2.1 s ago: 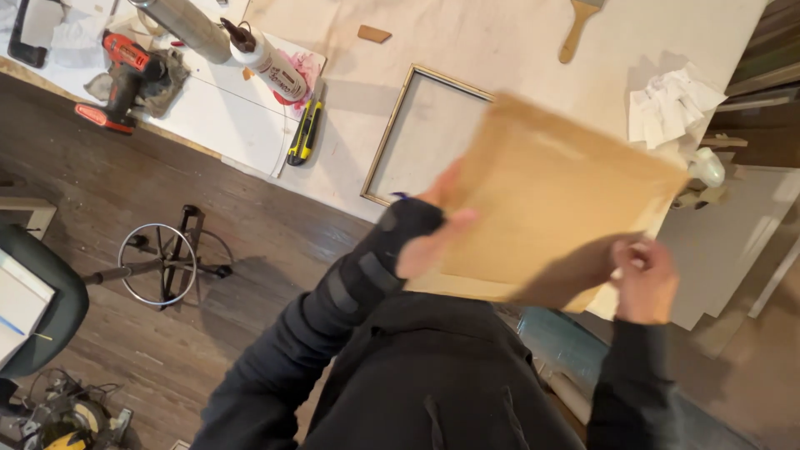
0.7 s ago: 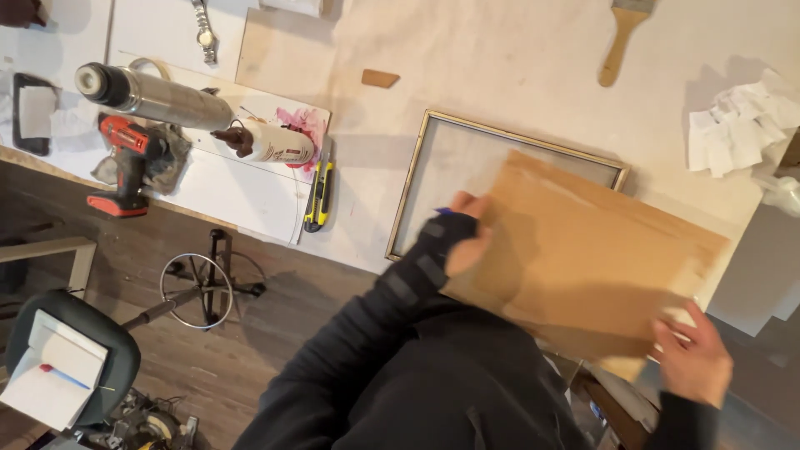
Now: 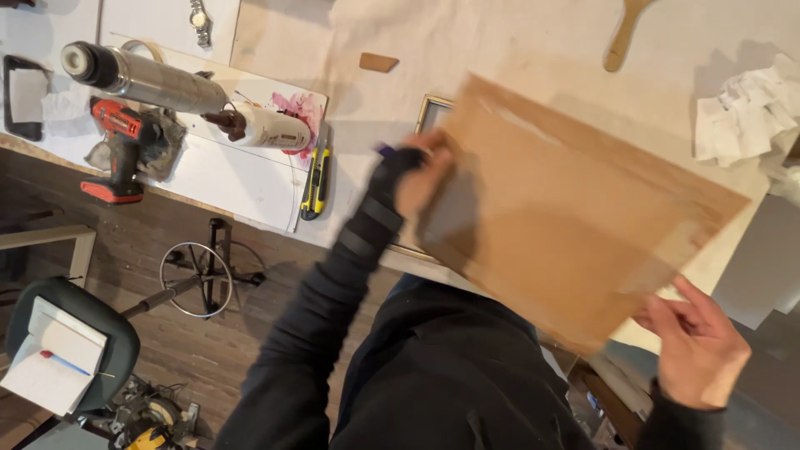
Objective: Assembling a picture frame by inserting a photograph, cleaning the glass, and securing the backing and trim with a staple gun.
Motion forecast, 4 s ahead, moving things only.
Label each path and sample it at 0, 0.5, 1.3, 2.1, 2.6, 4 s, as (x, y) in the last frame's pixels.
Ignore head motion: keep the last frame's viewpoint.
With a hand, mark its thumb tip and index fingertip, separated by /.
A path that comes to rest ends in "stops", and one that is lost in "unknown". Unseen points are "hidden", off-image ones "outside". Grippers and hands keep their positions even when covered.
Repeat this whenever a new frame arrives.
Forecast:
brown backing board with mounted photograph: (575, 215) (401, 278) (357, 365) (369, 343) (371, 340) (287, 320)
wooden brush with orange bristles: (632, 13) (632, 13) (632, 13) (632, 13) (652, 22) (464, 149)
left hand: (443, 159)/(440, 139) (302, 176)/(301, 156) (263, 287)/(276, 260) (266, 260)/(282, 237) (266, 274)/(278, 257) (196, 238)/(209, 223)
right hand: (657, 308)/(676, 287) (501, 405)/(509, 384) outside outside (650, 41)/(677, 17) (465, 160)/(477, 147)

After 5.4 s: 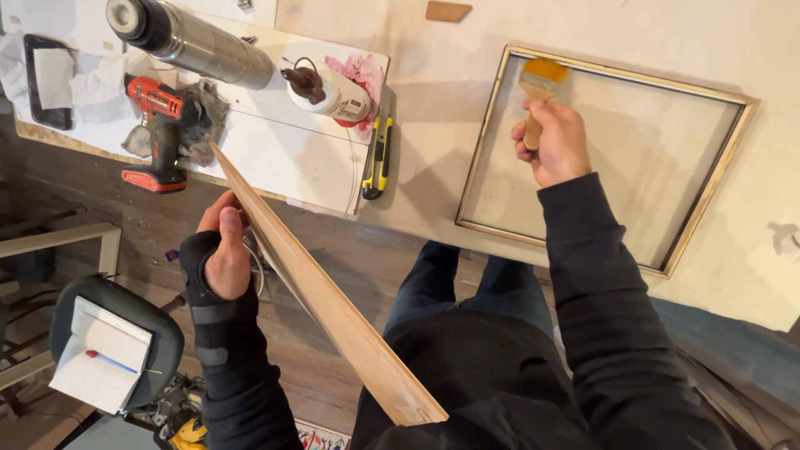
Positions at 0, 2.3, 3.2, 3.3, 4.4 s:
brown backing board with mounted photograph: (328, 295) (346, 350) (348, 322) (348, 319) (373, 304)
wooden brush with orange bristles: (538, 98) hidden (531, 114) (526, 125) outside
left hand: (227, 209)/(237, 189) (243, 288)/(250, 265) (252, 240)/(257, 222) (252, 241)/(257, 222) (303, 222)/(309, 201)

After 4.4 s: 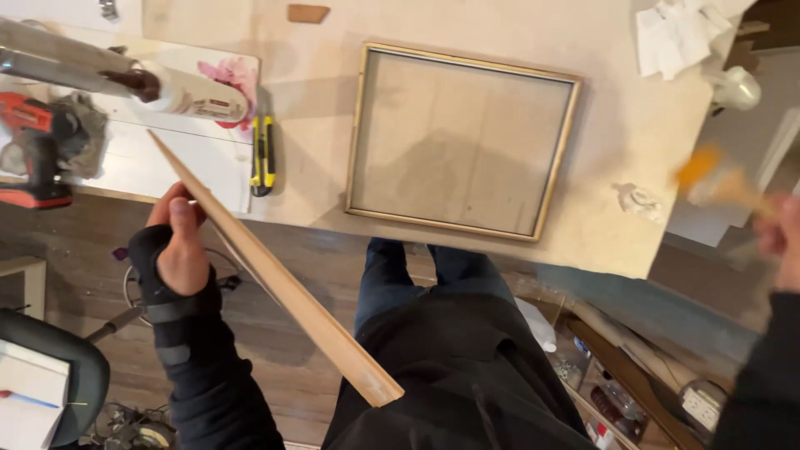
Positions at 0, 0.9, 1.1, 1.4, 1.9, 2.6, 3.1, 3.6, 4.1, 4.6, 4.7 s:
brown backing board with mounted photograph: (278, 278) (339, 256) (342, 253) (344, 243) (335, 224) (370, 156) (448, 146) (451, 140) stops
wooden brush with orange bristles: (731, 188) (611, 173) stops
left hand: (179, 200)/(191, 182) (250, 184)/(256, 164) (254, 175)/(258, 158) (257, 158)/(263, 144) (256, 134)/(261, 121) (235, 71)/(251, 71) (328, 110)/(323, 118) (355, 108)/(342, 118) (360, 110)/(351, 110) stops
right hand: (788, 212)/(770, 212) (541, 296)/(536, 282) (547, 295)/(545, 285) (509, 352)/(512, 337) (545, 225)/(555, 220) (483, 249)/(491, 248) (543, 188)/(549, 181) (545, 184)/(551, 179) stops

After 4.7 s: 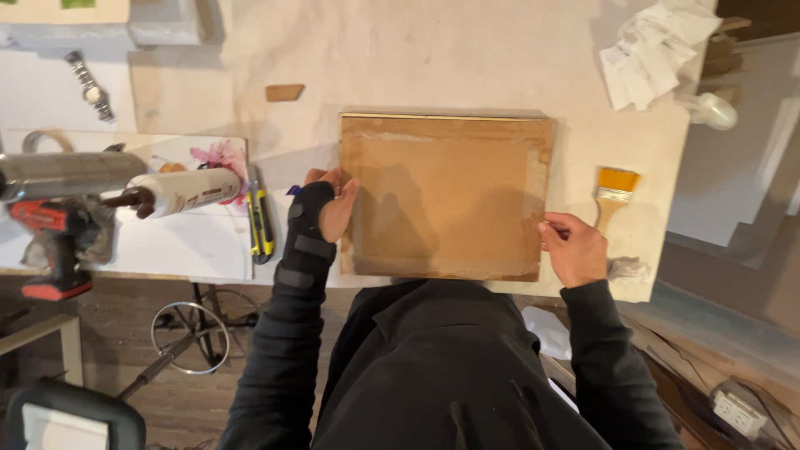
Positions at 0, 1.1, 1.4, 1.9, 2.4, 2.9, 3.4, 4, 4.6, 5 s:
left hand: (354, 183)/(341, 184) (345, 205)/(349, 164) (347, 235)/(319, 203) (347, 274)/(339, 226) (344, 269)/(334, 238) (333, 271)/(329, 252) (336, 262)/(326, 236) (361, 222)/(349, 156) (358, 231)/(338, 208) (351, 223)/(351, 206)
right hand: (544, 224)/(548, 217) (525, 234)/(545, 199) (521, 239)/(542, 214) (519, 280)/(537, 234) (521, 275)/(535, 234) (520, 276)/(530, 237) (523, 272)/(532, 233) (497, 239)/(505, 175) (503, 256)/(520, 222) (505, 251)/(521, 218)

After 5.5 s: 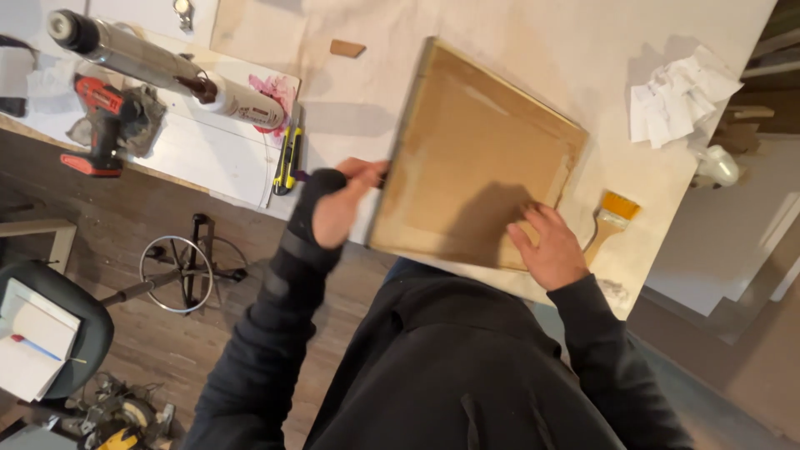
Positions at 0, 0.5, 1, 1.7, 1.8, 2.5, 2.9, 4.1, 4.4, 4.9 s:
brown backing board with mounted photograph: (475, 162) (661, 217) (574, 201) (517, 188) (516, 185) (484, 204) (430, 208) (424, 208) (438, 207) (455, 208)
black picture frame with glass: (475, 162) (660, 217) (573, 200) (518, 187) (517, 184) (480, 205) (430, 206) (423, 204) (437, 206) (454, 205)
crumpled white tissue: (614, 292) (614, 292) (614, 292) (614, 292) (614, 292) (614, 292) (614, 292) (503, 119) (405, 281) (543, 141)
left hand: (368, 175)/(384, 165) (565, 233)/(587, 212) (429, 170)/(447, 164) (398, 180)/(410, 169) (390, 175)/(407, 170) (401, 212)/(410, 181) (336, 237)/(348, 215) (351, 252)/(359, 229) (352, 249)/(363, 228) (370, 250)/(381, 232)
right hand: (513, 226)/(527, 208) (742, 234)/(746, 228) (723, 242)/(694, 216) (647, 210)/(618, 189) (648, 214)/(619, 194) (616, 200)/(591, 189) (674, 201)/(660, 198) (506, 126)/(514, 108) (427, 282)/(407, 275) (543, 145)/(553, 132)

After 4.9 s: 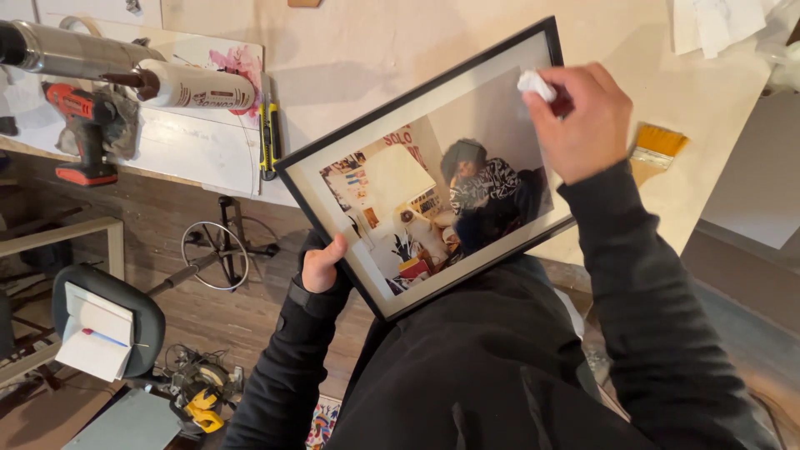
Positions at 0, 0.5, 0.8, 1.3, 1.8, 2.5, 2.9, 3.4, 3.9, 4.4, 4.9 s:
crumpled white tissue: (535, 85) (483, 94) (480, 94) (471, 98) (480, 124) (498, 89) (486, 90) (528, 107) (506, 85) (514, 84) (501, 95)
left hand: (339, 237)/(357, 212) (345, 227)/(366, 208) (346, 227)/(366, 207) (346, 225)/(366, 206) (345, 223)/(361, 201) (350, 232)/(365, 206) (361, 235)/(369, 210) (353, 234)/(366, 210) (357, 233)/(366, 207) stops
right hand: (526, 95)/(539, 76) (474, 101)/(488, 95) (469, 106)/(485, 98) (461, 112)/(480, 103) (477, 125)/(482, 114) (492, 95)/(509, 92) (478, 91)/(497, 86) (521, 108)/(535, 103) (500, 89)/(519, 84) (506, 90)/(525, 87) (497, 102)/(513, 96)

